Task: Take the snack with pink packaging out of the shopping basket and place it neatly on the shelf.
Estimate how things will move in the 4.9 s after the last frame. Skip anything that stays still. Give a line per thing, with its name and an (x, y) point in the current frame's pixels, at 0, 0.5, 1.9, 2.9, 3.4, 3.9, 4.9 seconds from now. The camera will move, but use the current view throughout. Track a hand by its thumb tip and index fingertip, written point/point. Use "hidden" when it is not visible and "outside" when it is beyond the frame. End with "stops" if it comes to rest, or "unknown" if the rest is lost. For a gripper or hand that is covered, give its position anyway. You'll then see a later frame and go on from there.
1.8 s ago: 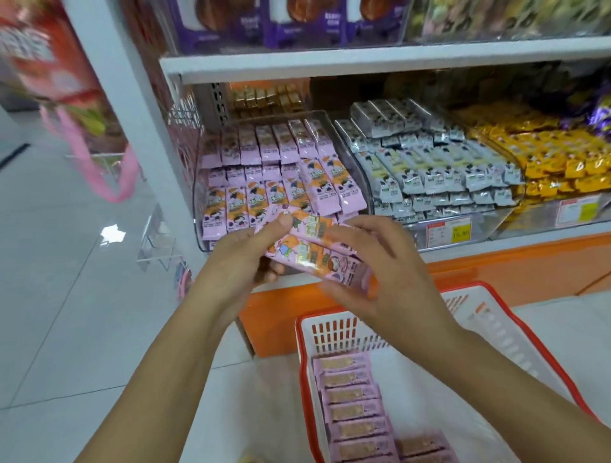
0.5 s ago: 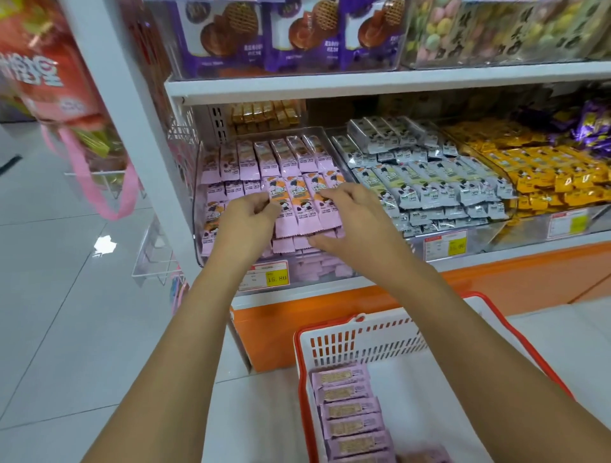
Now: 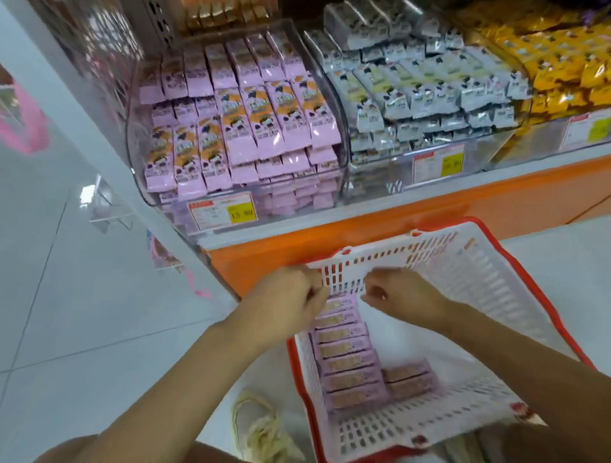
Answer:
pair of pink snack packets: (411, 379) (401, 377) (302, 251) (175, 128) (186, 133) (197, 135) (197, 135)
left hand: (328, 286)/(313, 300) (321, 322)/(318, 322) (296, 212)/(289, 256) (146, 178)/(163, 146) (195, 173)/(175, 124) (299, 260)/(289, 273) (298, 340)/(299, 343)
right hand: (361, 294)/(374, 296) (413, 392)/(384, 357) (347, 224)/(318, 229) (159, 146)/(187, 109) (207, 146)/(196, 130) (332, 298)/(345, 301) (382, 410)/(366, 375)

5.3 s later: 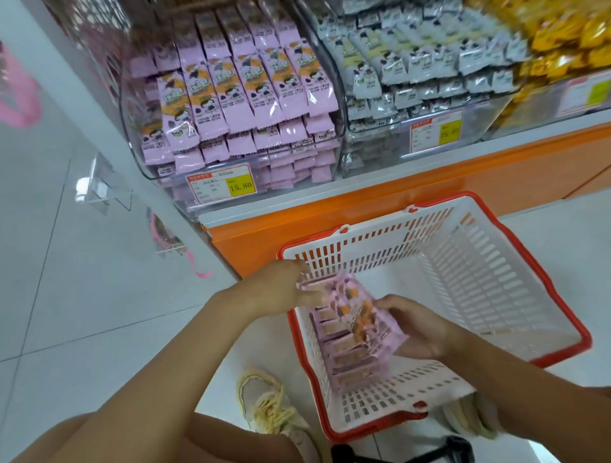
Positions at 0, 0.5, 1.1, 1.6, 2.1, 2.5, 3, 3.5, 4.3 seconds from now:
pink snack packet: (359, 320) (325, 264) (188, 105) (120, 79) (139, 129) (145, 117) (148, 111) stops
pink snack packet: (375, 315) (351, 241) (185, 76) (111, 41) (185, 22) (204, 29) (138, 39) (138, 49) (127, 36)
left hand: (329, 296)/(316, 268) (315, 211)/(306, 234) (122, 109)/(160, 139) (82, 54)/(142, 87) (126, 117)/(140, 149) (127, 120)/(122, 134) (111, 104)/(125, 142) (101, 120)/(119, 149) (313, 300)/(307, 297)
right hand: (365, 309)/(337, 315) (352, 224)/(320, 235) (184, 118)/(178, 46) (97, 28)/(94, 12) (207, 16)/outside (223, 21)/(207, 1) (132, 8)/(161, 3) (109, 11)/(142, 20) (361, 326)/(355, 305)

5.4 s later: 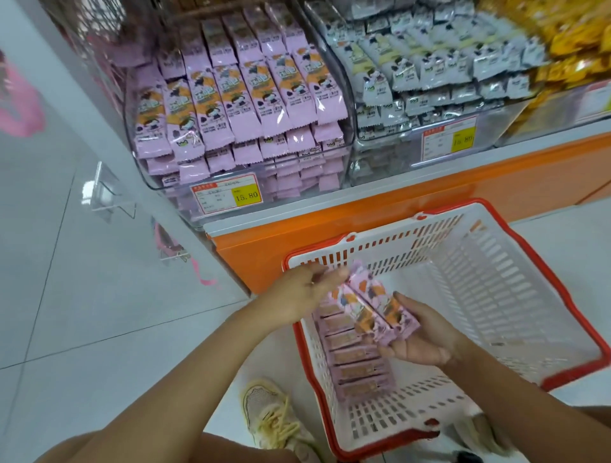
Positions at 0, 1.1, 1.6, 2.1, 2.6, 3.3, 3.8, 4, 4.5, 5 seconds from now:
pair of pink snack packets: (372, 305) (193, 104) (176, 12) (161, 19) (167, 23) (175, 29) stops
pair of pink snack packets: hidden hidden hidden hidden hidden (325, 327) (339, 312) (337, 312) (362, 323) (383, 284)
left hand: (347, 270)/(339, 277) (152, 93)/(180, 114) (101, 127)/(106, 111) (101, 136)/(108, 122) (101, 134)/(111, 122) (305, 292)/(298, 289) (314, 300)/(303, 302) (314, 295)/(299, 302) (315, 288)/(309, 279) (373, 262)/(353, 269)
right hand: (378, 297)/(345, 311) (244, 156)/(222, 73) (168, 10)/(217, 33) (147, 13)/(192, 3) (102, 33)/(152, 11) (333, 280)/(334, 269) (362, 323)/(341, 298) (358, 319)/(343, 292) (353, 329)/(351, 331) (379, 266)/(334, 282)

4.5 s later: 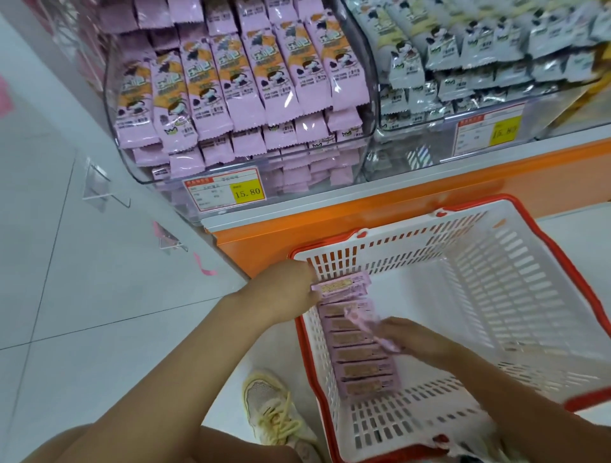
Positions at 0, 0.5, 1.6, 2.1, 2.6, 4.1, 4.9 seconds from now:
pair of pink snack packets: (370, 327) (402, 305) outside outside outside stops
pair of pink snack packets: hidden hidden hidden hidden (316, 393) (358, 359) (373, 275)
left hand: (322, 290)/(316, 279) (394, 284)/(368, 285) (52, 118)/(71, 95) (85, 135)/(89, 121) (111, 143)/(111, 132) (326, 333)/(309, 341) (368, 230)/(355, 253)
right hand: (361, 333)/(358, 333) (398, 281)/(344, 294) outside outside outside/(258, 23) (383, 397)/(370, 353) (416, 252)/(384, 245)

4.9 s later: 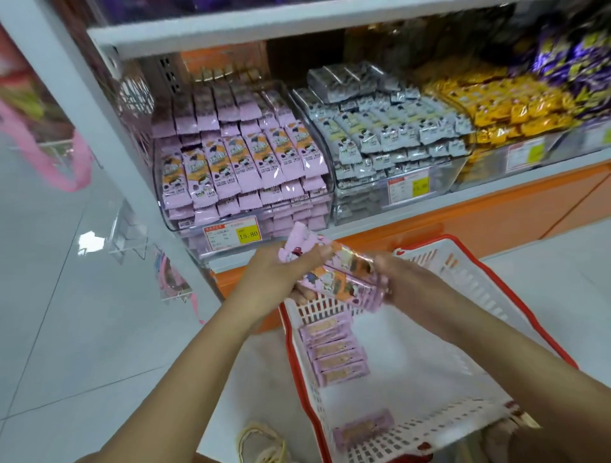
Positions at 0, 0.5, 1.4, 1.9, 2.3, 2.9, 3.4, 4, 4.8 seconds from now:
pair of pink snack packets: (334, 269) (284, 136) (271, 89) stops
pair of pink snack packets: hidden hidden hidden hidden hidden (351, 414) (353, 400) (360, 309) (222, 158)
left hand: (331, 247)/(326, 265) (222, 157)/(241, 168) (223, 192)/(237, 198) (307, 303)/(292, 315) (306, 338)/(290, 344) (301, 337)/(290, 347) (301, 339)/(290, 346) (352, 293)/(353, 294) (161, 179)/(178, 182)
right hand: (362, 257)/(346, 261) (293, 162)/(295, 113) (265, 89)/(276, 106) (329, 307)/(343, 314) (363, 371)/(348, 350) (357, 425)/(342, 393) (374, 406)/(352, 379) (363, 305)/(333, 326) (223, 183)/(223, 127)

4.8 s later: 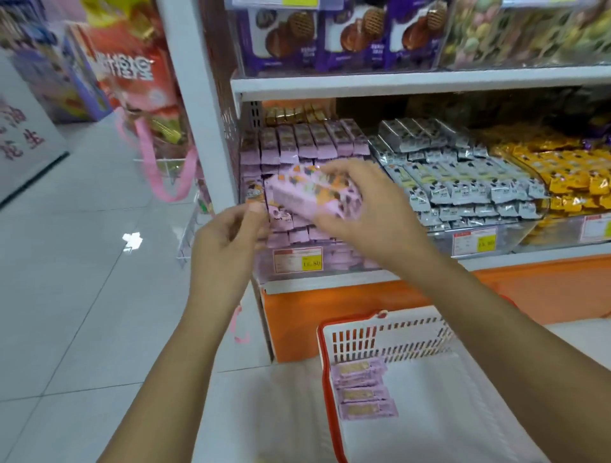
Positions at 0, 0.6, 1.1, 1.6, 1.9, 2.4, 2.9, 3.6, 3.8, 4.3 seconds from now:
pair of pink snack packets: (313, 193) (263, 189) (263, 190) (264, 185) stops
pair of pink snack packets: (366, 402) (366, 402) (366, 402) (366, 402) (366, 402) (357, 399) (369, 415) (416, 347) (396, 310) (361, 184)
left hand: (259, 205)/(271, 209) (258, 227)/(248, 183) (244, 216)/(241, 210) (270, 211)/(262, 231) (341, 342)/(328, 345) (340, 363)/(334, 354) (340, 366)/(331, 364) (409, 311)/(405, 320) (390, 279)/(374, 299) (282, 184)/(281, 173)
right hand: (311, 215)/(319, 167) (253, 177)/(265, 164) (263, 219)/(264, 173) (298, 205)/(302, 199) (373, 362)/(373, 359) (379, 412)/(364, 378) (378, 442)/(379, 413) (417, 325)/(383, 337) (405, 340)/(400, 285) (363, 195)/(367, 166)

